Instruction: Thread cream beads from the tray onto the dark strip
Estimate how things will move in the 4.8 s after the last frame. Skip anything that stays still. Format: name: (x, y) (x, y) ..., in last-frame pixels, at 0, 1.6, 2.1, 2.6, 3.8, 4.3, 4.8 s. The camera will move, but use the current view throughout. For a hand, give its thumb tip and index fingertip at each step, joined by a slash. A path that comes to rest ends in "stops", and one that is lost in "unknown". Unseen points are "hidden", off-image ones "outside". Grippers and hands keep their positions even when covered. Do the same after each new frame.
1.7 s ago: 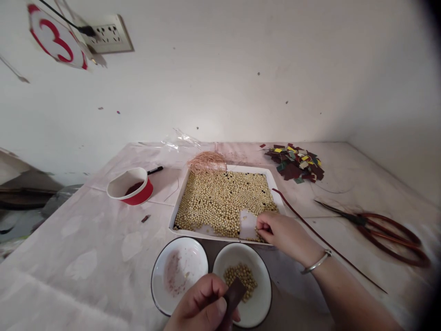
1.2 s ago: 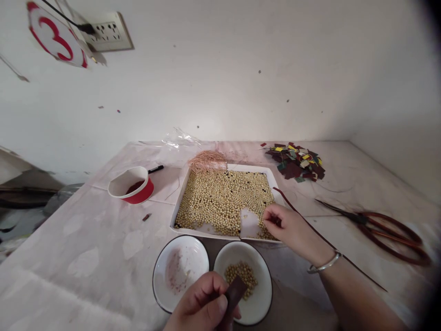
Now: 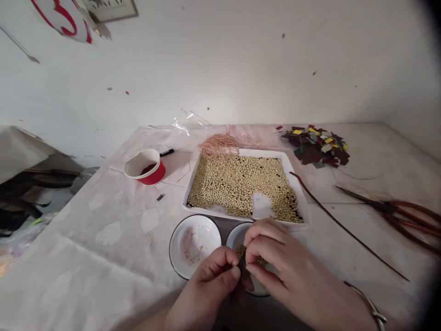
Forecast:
dark brown strip: (243, 269) (247, 273) (244, 277) (240, 283) (242, 277) stops
right hand: (254, 263)/(253, 272) (256, 284)/(242, 268) (246, 287)/(233, 269) (240, 294)/(232, 278) (281, 210)/(278, 212) (280, 210)/(276, 212) (281, 211)/(279, 215)

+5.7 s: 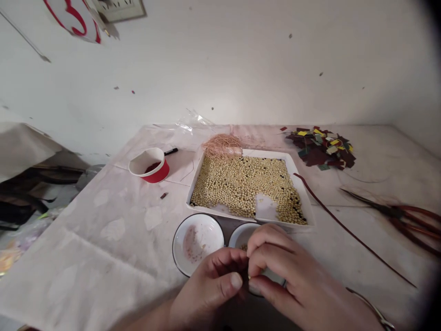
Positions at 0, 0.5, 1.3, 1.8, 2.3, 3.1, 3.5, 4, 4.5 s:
dark brown strip: (245, 278) (246, 278) (243, 269) stops
cream bead: (249, 279) (251, 270) (248, 276) hidden hidden hidden hidden hidden hidden
left hand: (239, 279)/(256, 265) (240, 278)/(257, 270) (240, 274)/(252, 268) (239, 267)/(238, 274) (240, 270)/(237, 278) (239, 266)/(238, 278) stops
right hand: (254, 277)/(257, 282) (257, 269)/(260, 278) (253, 274)/(257, 280) (254, 267)/(258, 273) (253, 266)/(258, 276) (269, 228)/(262, 232) (283, 211)/(277, 212) (283, 214)/(281, 218) (282, 214)/(280, 218)

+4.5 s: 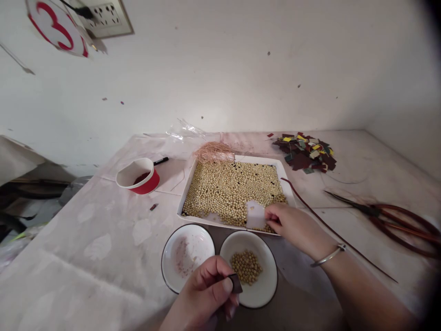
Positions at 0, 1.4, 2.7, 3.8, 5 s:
left hand: (229, 282)/(231, 291) (229, 280)/(231, 289) (235, 283)/(231, 290) (235, 289)/(234, 289) (234, 289)/(233, 290)
right hand: (272, 220)/(271, 224) (269, 221)/(269, 224) (251, 290)/(251, 309) (259, 233)/(261, 237) (273, 219)/(273, 222)

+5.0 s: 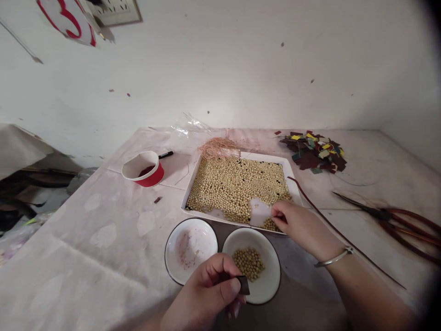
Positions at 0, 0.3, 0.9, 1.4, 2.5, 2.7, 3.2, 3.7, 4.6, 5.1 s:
right hand: (278, 217)/(277, 221) (278, 213)/(277, 216) (248, 288)/(248, 304) (249, 282)/(250, 298) (278, 214)/(273, 209) (279, 211)/(273, 206) (279, 214)/(277, 219) (278, 215)/(277, 220) (251, 291)/(253, 304) (252, 284)/(252, 299)

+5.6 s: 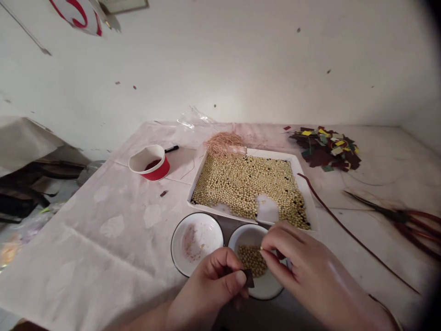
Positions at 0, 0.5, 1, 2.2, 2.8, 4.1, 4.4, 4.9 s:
right hand: (266, 252)/(268, 262) (287, 213)/(284, 211) (287, 215)/(284, 217) (284, 214)/(281, 210) (285, 214)/(285, 218) (253, 281)/(252, 290) (254, 283)/(254, 294) (252, 282)/(250, 294)

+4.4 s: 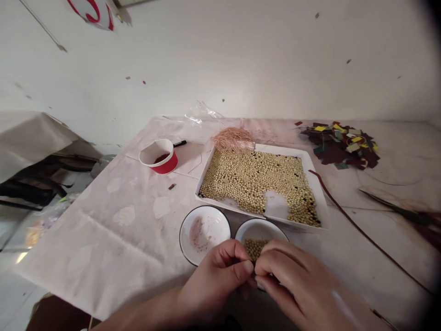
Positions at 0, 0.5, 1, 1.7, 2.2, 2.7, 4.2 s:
left hand: (257, 263)/(249, 272) (253, 262)/(245, 270) (249, 261)/(245, 270) stops
right hand: (261, 274)/(261, 284) (260, 272)/(257, 283) (267, 267)/(267, 279) (299, 208)/(293, 204) (297, 211)/(294, 213) (295, 212)/(289, 209) (289, 224)/(286, 224)

